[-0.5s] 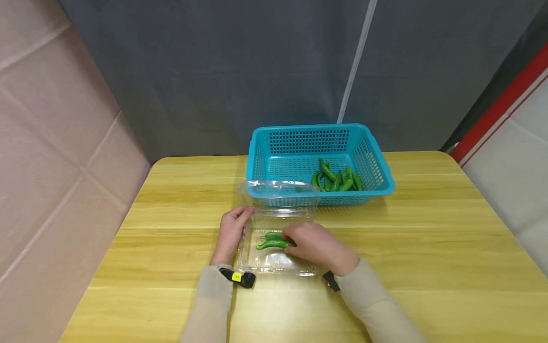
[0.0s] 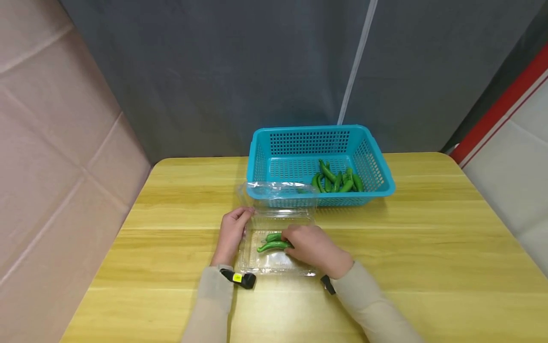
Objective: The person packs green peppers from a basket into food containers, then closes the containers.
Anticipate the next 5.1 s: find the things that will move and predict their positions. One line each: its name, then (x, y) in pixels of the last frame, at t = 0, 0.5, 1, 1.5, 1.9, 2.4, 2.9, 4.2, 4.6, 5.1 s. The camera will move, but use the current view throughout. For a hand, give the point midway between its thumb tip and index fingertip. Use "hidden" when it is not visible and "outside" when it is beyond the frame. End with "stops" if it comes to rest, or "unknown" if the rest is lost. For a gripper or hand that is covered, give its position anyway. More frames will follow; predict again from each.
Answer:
right hand: (285, 250) (283, 249) (280, 247) (278, 240) (279, 231) (301, 221) (332, 207) (349, 174) (347, 178) (349, 183)

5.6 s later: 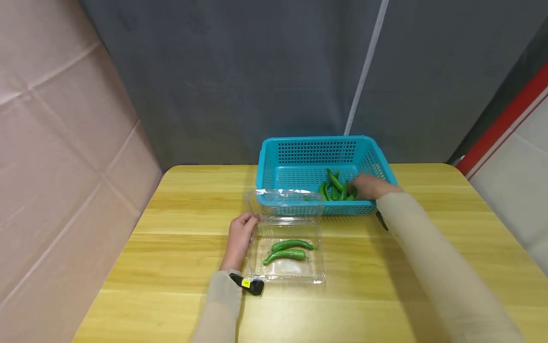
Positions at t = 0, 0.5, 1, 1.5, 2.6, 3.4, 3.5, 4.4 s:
green pepper: (350, 197) (341, 196) (343, 179) (340, 171) (335, 173) (330, 176) (331, 177) (329, 190)
right hand: (352, 198) (350, 197) (352, 184) (353, 183) (342, 185) (334, 194) (335, 195) (333, 204)

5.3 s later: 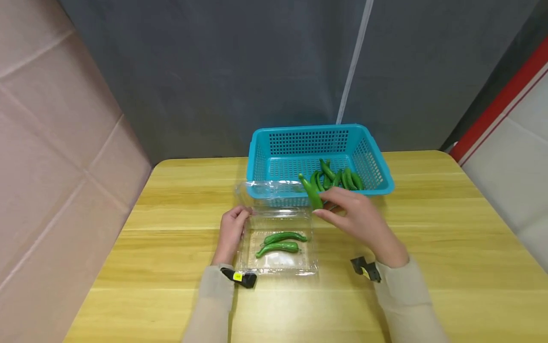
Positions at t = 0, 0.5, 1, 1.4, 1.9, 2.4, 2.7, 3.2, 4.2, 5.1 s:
green pepper: (311, 192) (285, 223) (274, 245) (269, 253) (267, 256) (269, 258) (268, 261) (268, 260) (269, 262) (272, 260)
right hand: (316, 211) (293, 236) (283, 255) (278, 263) (275, 267) (278, 268) (278, 264) (278, 258) (275, 257) (281, 237)

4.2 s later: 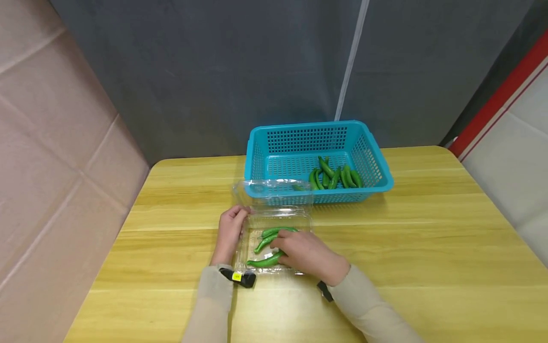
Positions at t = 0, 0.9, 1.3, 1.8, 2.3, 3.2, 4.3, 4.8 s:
right hand: (274, 257) (280, 237) (296, 223) (314, 214) (327, 201) (332, 195) (339, 176) (343, 174)

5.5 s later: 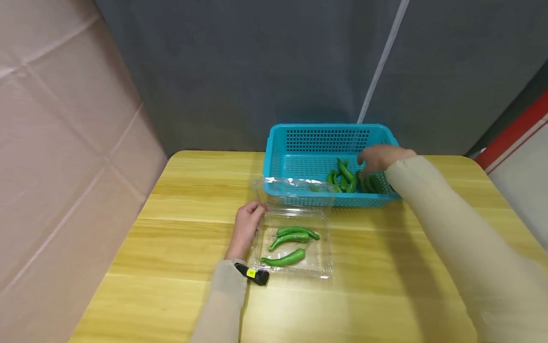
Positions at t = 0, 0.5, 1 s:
right hand: (361, 172) (347, 172) (342, 175)

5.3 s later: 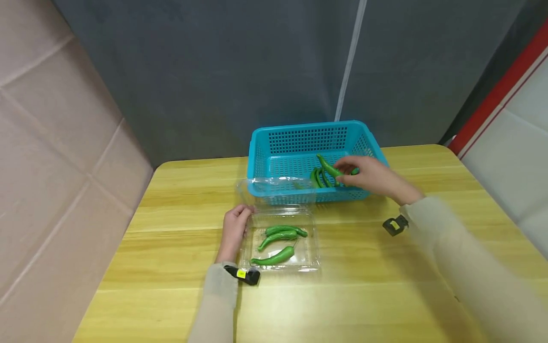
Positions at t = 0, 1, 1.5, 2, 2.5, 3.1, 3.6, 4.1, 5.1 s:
green pepper: (330, 170) (313, 177) (307, 188) (297, 203) (279, 227) (277, 241) (277, 246) stops
right hand: (335, 174) (318, 185) (314, 198) (301, 211) (285, 232) (284, 243) (284, 243) (284, 246) (278, 242)

